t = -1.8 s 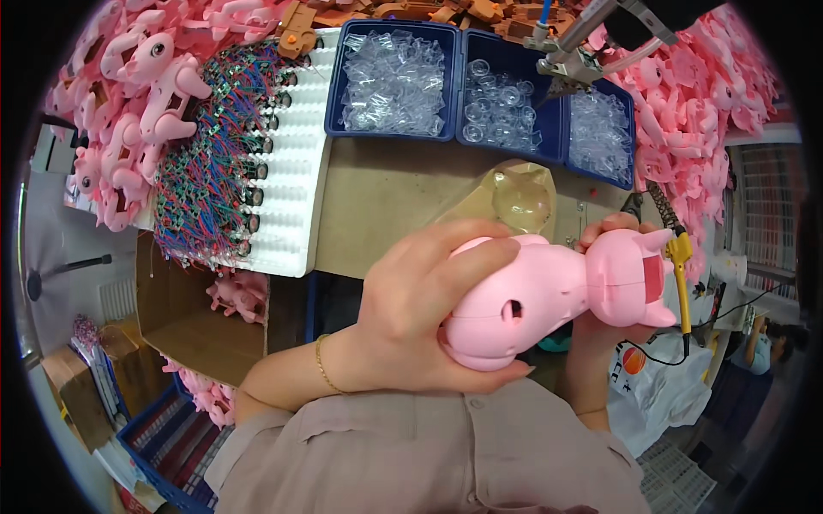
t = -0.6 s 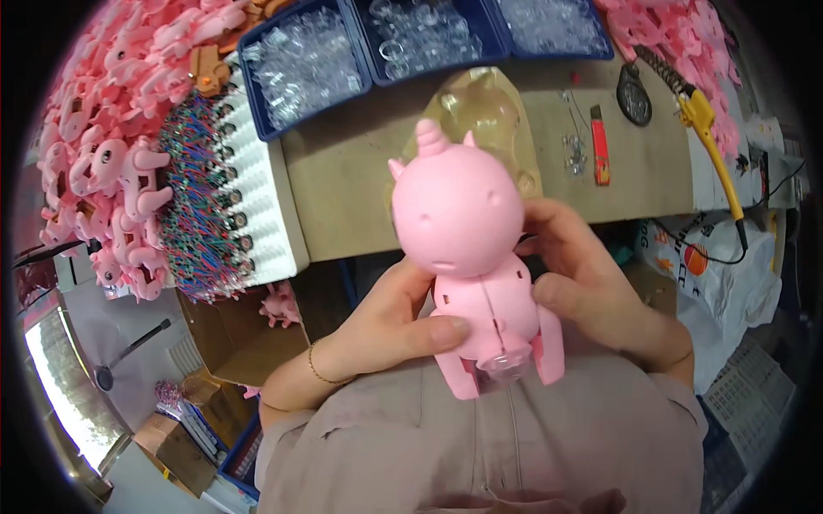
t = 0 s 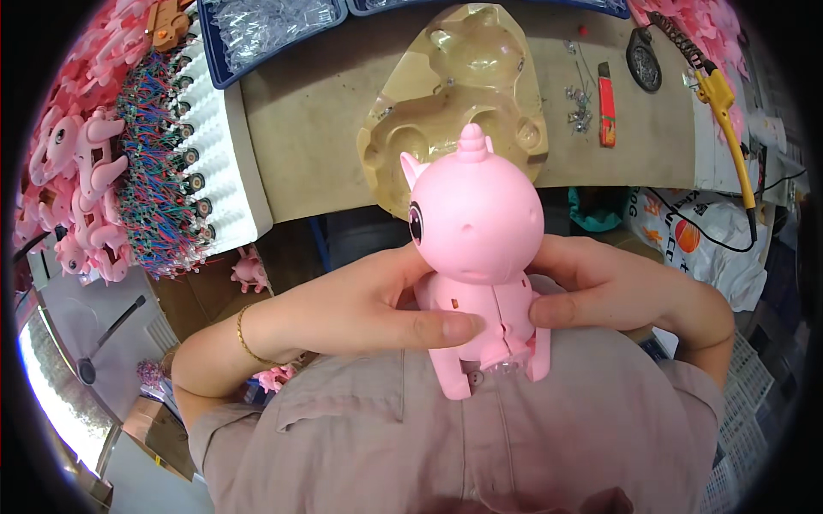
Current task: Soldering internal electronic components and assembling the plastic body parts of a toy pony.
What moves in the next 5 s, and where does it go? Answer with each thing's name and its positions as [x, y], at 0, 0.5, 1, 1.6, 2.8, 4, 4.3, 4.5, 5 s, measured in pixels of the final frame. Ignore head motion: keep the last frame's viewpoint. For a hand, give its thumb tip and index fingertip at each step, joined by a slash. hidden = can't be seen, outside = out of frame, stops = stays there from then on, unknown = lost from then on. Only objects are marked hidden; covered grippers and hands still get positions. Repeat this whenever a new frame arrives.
assembled pink toy pony: [478, 270] [461, 206] [262, 325] [214, 256] hidden hidden hidden hidden hidden
assembled pink toy pony: hidden hidden hidden hidden hidden [294, 239] [334, 243] [327, 248] [300, 264]
left hand: [488, 332]/[496, 276] [455, 204]/[477, 211] [250, 387]/[257, 306] [232, 244]/[220, 259] [256, 229]/[255, 222] [283, 236]/[300, 225] [320, 246]/[335, 246] [317, 247]/[321, 247] [294, 245]/[295, 244]
right hand: [525, 315]/[474, 264] [513, 195]/[463, 199] [463, 174]/[433, 171] [515, 159]/[502, 168] [521, 111]/[525, 106] [487, 110]/[486, 106] [508, 117]/[506, 110] stops

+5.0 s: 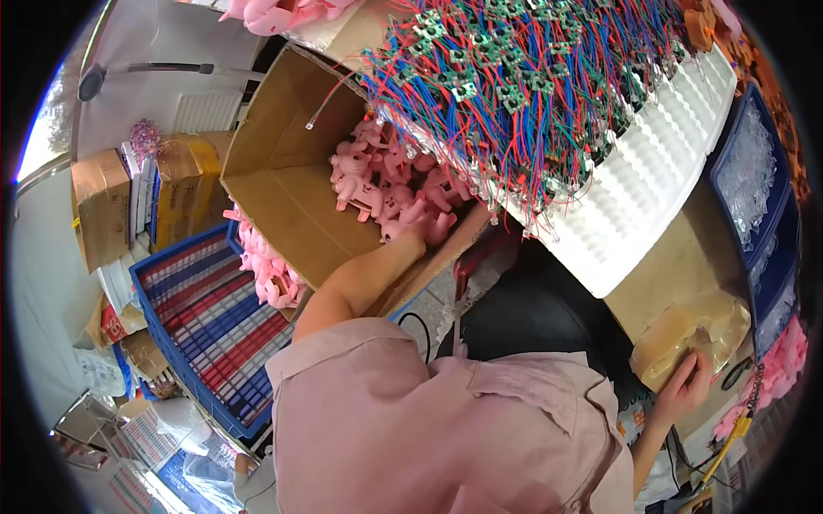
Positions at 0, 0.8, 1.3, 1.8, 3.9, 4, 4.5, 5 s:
pink pony half shell: hidden hidden hidden hidden [702, 406] [677, 372] [706, 341] [710, 343]
orange motor gearbox: hidden hidden hidden hidden [698, 308] [707, 302] [720, 333] [716, 365]
left hand: [450, 214]/[449, 213] [352, 180]/[348, 183] [390, 172]/[368, 175] [393, 161]/[384, 151] [699, 322]/[694, 269] [712, 310]/[712, 256] [735, 329]/[718, 311] [735, 303]/[712, 342]
right hand: [695, 358]/[696, 352] [694, 353]/[696, 347] [695, 355]/[698, 349] [720, 394]/[725, 392] [698, 470]/[703, 464] [692, 432]/[698, 424] [659, 376]/[696, 357] [712, 401]/[731, 398]

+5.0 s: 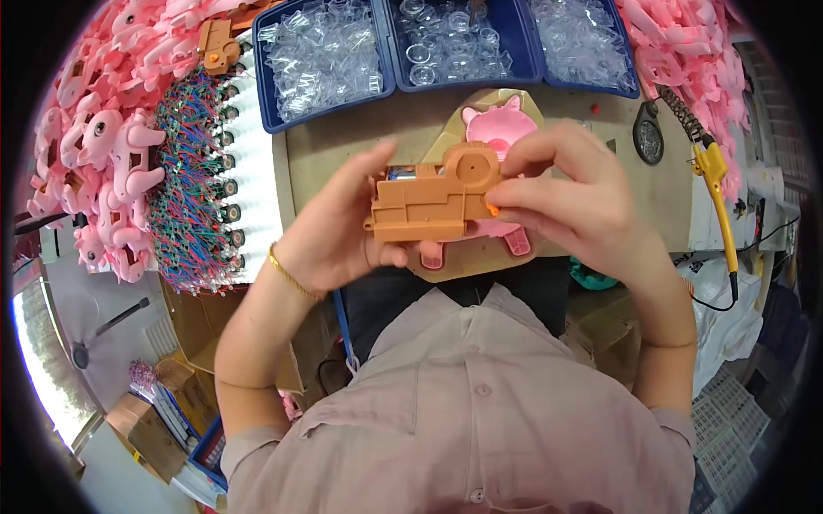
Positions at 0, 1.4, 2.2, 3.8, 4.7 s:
orange motor gearbox: [435, 199] [499, 206] [492, 201] hidden hidden
wire harness with circuit board and speaker: hidden hidden hidden [300, 203] [425, 215]
left hand: [375, 142]/[445, 181] [456, 245]/[463, 189] [475, 257]/[455, 206] [238, 205]/[250, 170] [391, 232]/[387, 222]
right hand: [509, 224]/[498, 195] [538, 257]/[545, 138] [533, 220]/[517, 151] [422, 266]/[422, 145] [439, 218]/[442, 200]

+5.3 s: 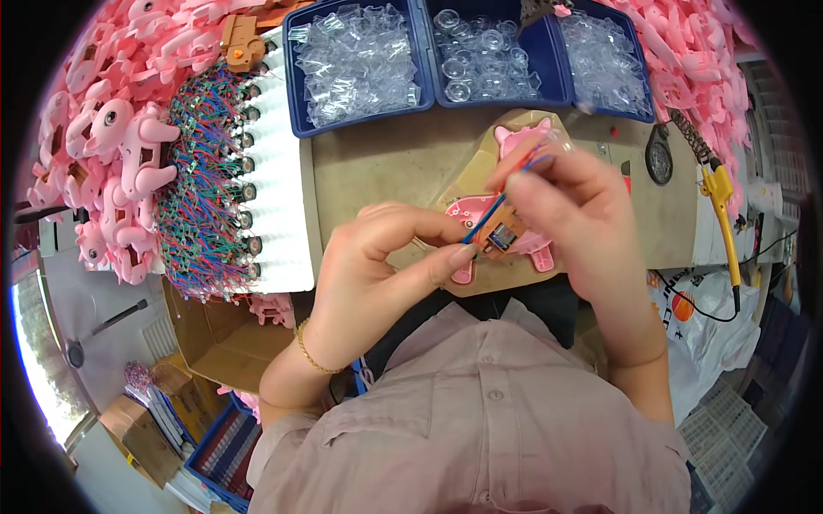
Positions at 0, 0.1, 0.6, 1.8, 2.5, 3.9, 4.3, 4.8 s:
wire harness with circuit board and speaker: [473, 231] [463, 221] [461, 206] [473, 172] [433, 192] [440, 201] [434, 181] [442, 213]
left hand: [467, 262]/[462, 246] [463, 253]/[458, 241] [432, 219]/[459, 219] [467, 215]/[460, 182] [413, 212]/[400, 195] [450, 199]/[432, 202] [426, 193]/[425, 174] [426, 229]/[439, 213]
right hand: [506, 187]/[486, 187] [504, 189]/[478, 190] [483, 203]/[469, 207] [487, 205]/[482, 170] [444, 190]/[444, 178] [475, 213]/[463, 167] [450, 176]/[448, 161] [679, 227]/[682, 215]

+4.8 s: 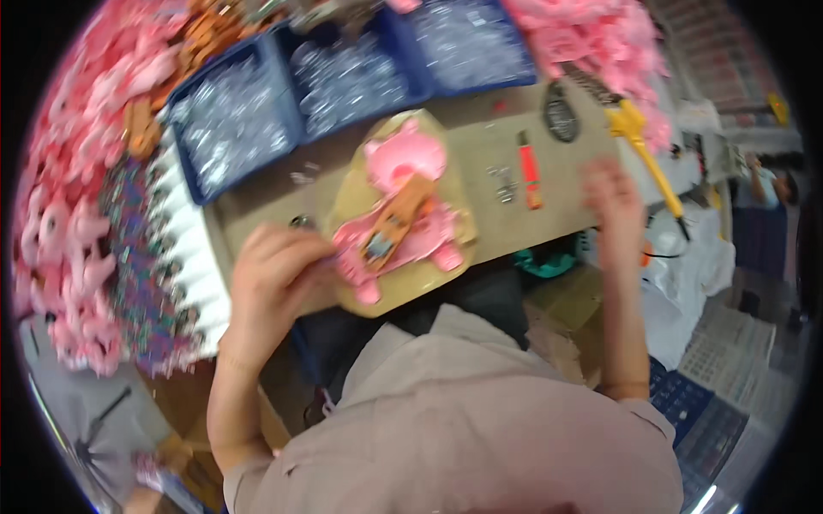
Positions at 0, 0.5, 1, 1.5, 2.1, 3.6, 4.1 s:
orange motor gearbox: [397, 221] [397, 221] [397, 221] [409, 206] stops
wire harness with circuit board and speaker: [329, 244] [336, 242] [319, 245] [313, 245] [317, 244] [315, 235] [324, 246]
yellow soldering gun: [628, 125] [651, 162] [555, 184] [460, 115] [584, 222] [477, 324] [524, 289]
left hand: [320, 263]/[325, 245] [360, 285]/[368, 263] [378, 281]/[379, 263] [371, 277]/[383, 253] [389, 273]/[385, 261] [390, 260]/[381, 260] [368, 275]/[363, 259]
right hand: [597, 179]/[599, 165] [661, 168]/[677, 143] [604, 227]/[618, 149] [426, 188]/[443, 145] [624, 268]/[646, 196] [499, 351]/[499, 302] [547, 348]/[594, 282]

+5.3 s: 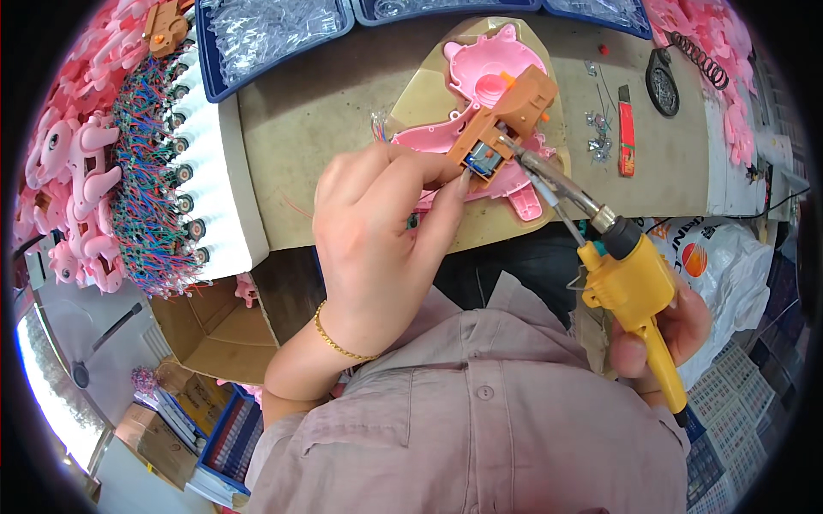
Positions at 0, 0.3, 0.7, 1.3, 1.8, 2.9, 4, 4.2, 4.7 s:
wire harness with circuit board and speaker: [386, 141] [384, 139] [383, 138] [400, 204] [400, 204] [387, 164] [385, 150] [380, 149] [415, 202]
yellow soldering gun: [629, 280] [609, 284] [597, 280] [642, 275] [660, 265] [632, 287] [600, 297] [630, 271] [674, 232]
left hand: [447, 184]/[439, 178] [448, 180]/[439, 176] [448, 182]/[444, 175] [407, 208]/[395, 185] [340, 234]/[362, 250] [458, 210]/[453, 206] [452, 200]/[445, 201] [452, 203]/[446, 200] [407, 283]/[412, 258]
right hand: [613, 360]/[693, 290] [601, 355]/[677, 289] [611, 350]/[682, 286] [625, 367]/[692, 298] [646, 346]/[702, 274] [615, 359]/[689, 295] [599, 338]/[582, 268] [614, 347]/[683, 291] [668, 284]/[704, 239]

